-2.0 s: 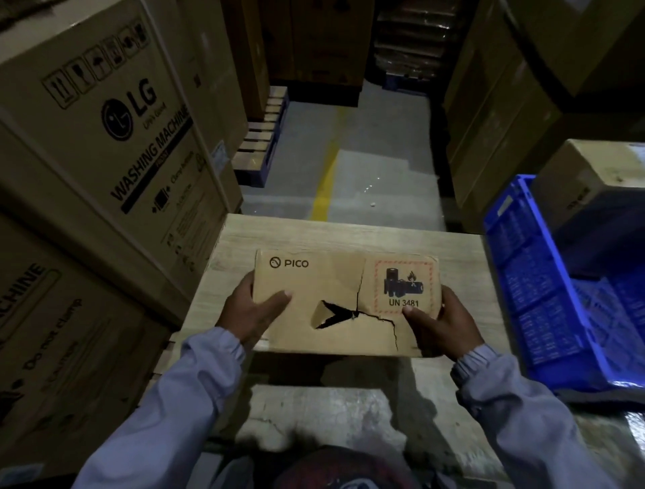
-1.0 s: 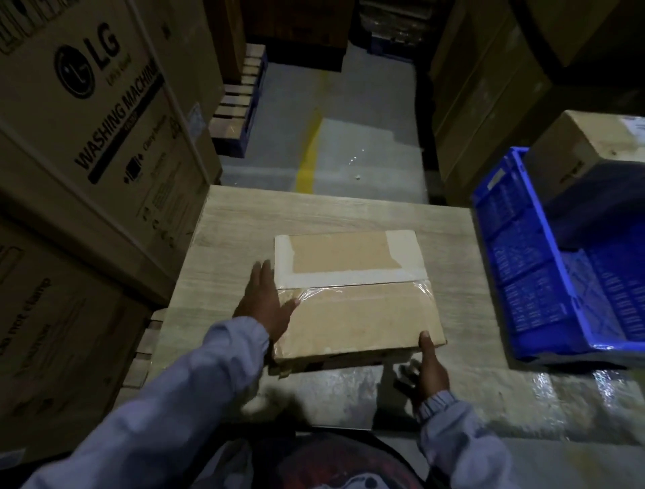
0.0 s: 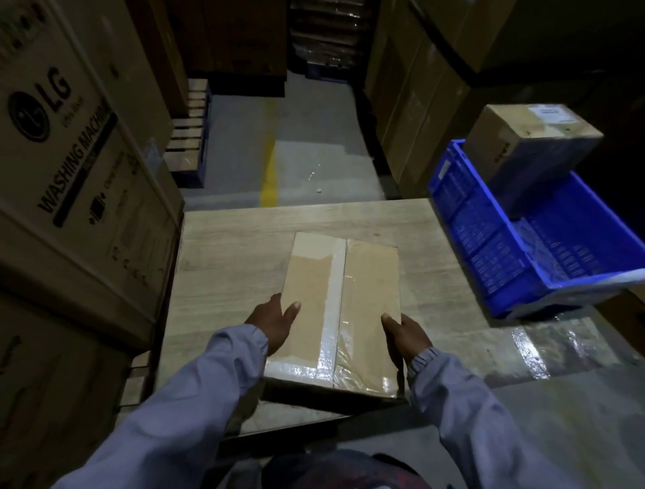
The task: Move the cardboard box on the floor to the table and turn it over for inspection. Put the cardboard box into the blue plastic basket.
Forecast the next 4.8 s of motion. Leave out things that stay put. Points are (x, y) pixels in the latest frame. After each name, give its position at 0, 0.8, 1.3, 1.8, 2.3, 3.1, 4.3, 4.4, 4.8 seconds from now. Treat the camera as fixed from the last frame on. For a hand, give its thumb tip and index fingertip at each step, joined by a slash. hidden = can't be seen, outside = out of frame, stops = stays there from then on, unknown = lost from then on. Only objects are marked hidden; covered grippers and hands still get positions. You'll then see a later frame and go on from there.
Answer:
torn brown PICO cardboard box: (338, 315) (492, 309) (636, 222) outside outside (554, 195) (564, 196) (570, 197) (570, 200)
left hand: (298, 301)/(284, 299) (466, 322)/(440, 280) (595, 232)/(579, 184) (609, 193)/(585, 162) (613, 194)/(588, 158) (523, 233)/(513, 213) (549, 240)/(531, 217) (553, 246)/(532, 223) (592, 262)/(556, 242)
right hand: (383, 315)/(381, 320) (548, 352)/(557, 324) outside outside outside (611, 232)/(602, 216) (610, 228)/(607, 205) (618, 229)/(616, 205) outside

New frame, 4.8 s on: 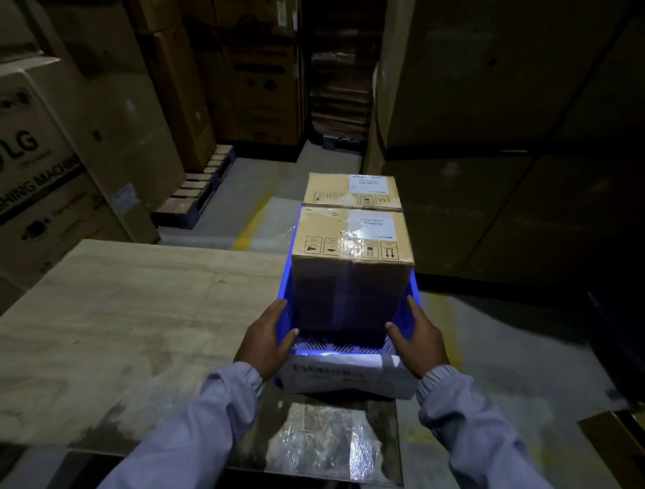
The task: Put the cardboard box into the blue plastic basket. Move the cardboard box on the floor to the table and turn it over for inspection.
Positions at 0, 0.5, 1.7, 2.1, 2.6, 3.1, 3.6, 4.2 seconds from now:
left hand: (296, 331)/(285, 305) (242, 450)/(238, 417) outside unknown
right hand: (388, 324)/(407, 295) (368, 431)/(374, 400) outside outside outside outside outside outside

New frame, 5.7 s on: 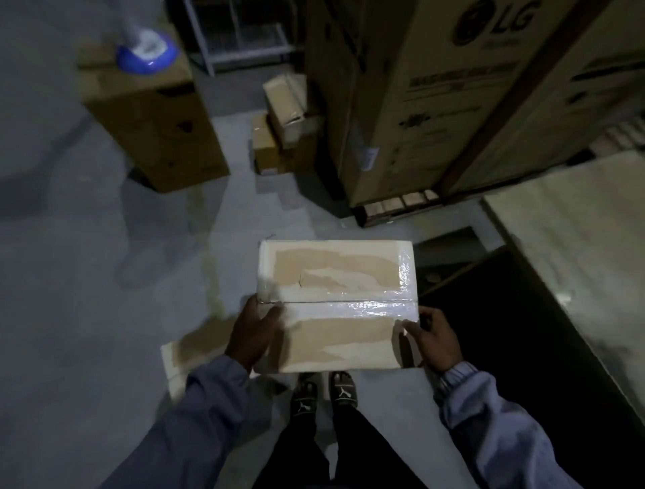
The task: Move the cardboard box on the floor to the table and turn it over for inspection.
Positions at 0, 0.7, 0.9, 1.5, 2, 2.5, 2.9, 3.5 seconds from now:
PICO cardboard box with white tape patches: (338, 305) (557, 330) (632, 351) outside outside outside outside outside
left hand: (282, 302)/(277, 299) (533, 288)/(514, 269) (608, 299)/(598, 287) outside outside outside outside outside
right hand: (402, 323)/(412, 314) (644, 418)/outside outside outside outside outside outside outside

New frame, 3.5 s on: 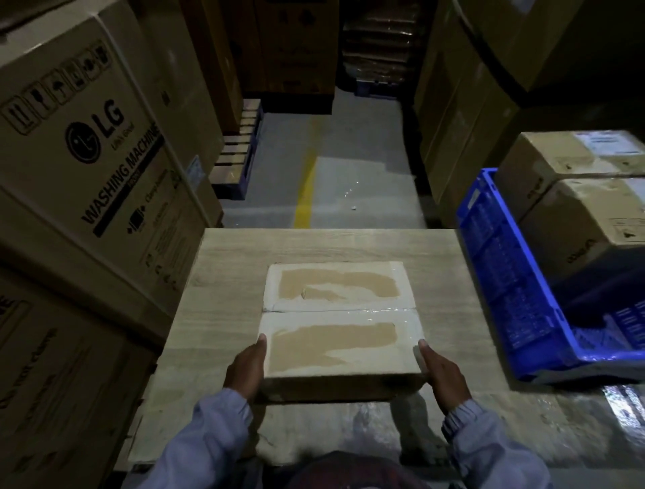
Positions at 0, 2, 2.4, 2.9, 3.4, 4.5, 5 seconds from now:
PICO cardboard box with white tape patches: (341, 328) (347, 314) (349, 333) (347, 314) (346, 307) (343, 312) (346, 314)
left hand: (261, 333)/(268, 349) (237, 324)/(270, 343) (285, 343)/(278, 346) (287, 315)/(278, 324) (287, 300)/(281, 318) (237, 314)/(265, 336) (261, 309)/(262, 320)
right hand: (418, 341)/(412, 346) (446, 330)/(425, 340) (418, 338)/(424, 343) (402, 328)/(415, 314) (402, 316)/(410, 309) (403, 365)/(417, 344) (427, 328)/(432, 303)

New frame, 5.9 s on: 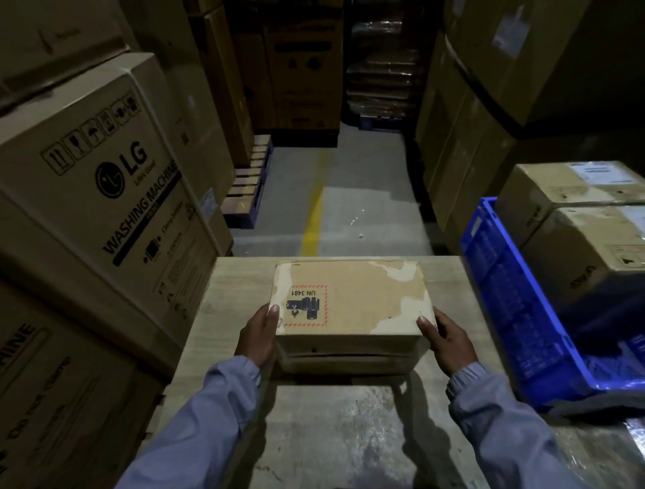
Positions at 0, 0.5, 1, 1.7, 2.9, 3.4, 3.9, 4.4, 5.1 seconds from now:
PICO cardboard box with white tape patches: (350, 313) (350, 316) (347, 316) (329, 303) (329, 317) (330, 305) (316, 303) (314, 304) (331, 318)
left hand: (276, 305)/(285, 312) (265, 330)/(290, 339) (256, 323)/(283, 336) (269, 337)/(241, 318) (266, 316)/(274, 315) (249, 314)/(239, 297) (247, 278)/(264, 287) (251, 287)/(253, 282) (260, 328)/(264, 321)
right hand: (420, 317)/(419, 304) (410, 349)/(410, 345) (420, 345)/(412, 331) (367, 322)/(359, 293) (380, 338)/(397, 300) (359, 331)/(362, 284) (358, 353)/(363, 310) (356, 360)/(407, 310) (380, 345)/(406, 300)

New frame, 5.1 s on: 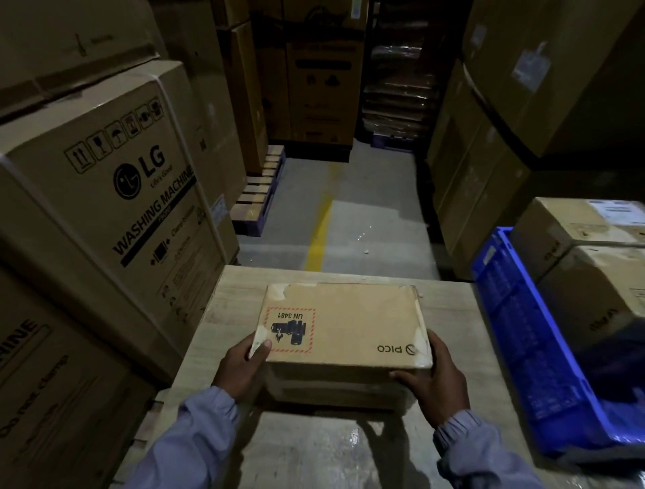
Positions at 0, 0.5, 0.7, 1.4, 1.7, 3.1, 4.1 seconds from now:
PICO cardboard box with white tape patches: (341, 341) (377, 322) (363, 323) (316, 334) (317, 333) (333, 358) (331, 366)
left hand: (267, 345)/(271, 339) (306, 348)/(300, 326) (322, 320)/(307, 305) (241, 331)/(243, 326) (271, 367)/(261, 371) (278, 348)/(284, 328) (300, 425)/(302, 381)
right hand: (391, 375)/(419, 329) (373, 343)/(401, 293) (347, 350)/(355, 298) (364, 371)/(389, 320) (366, 386)/(365, 374) (383, 362)/(384, 365) (378, 364)/(380, 305)

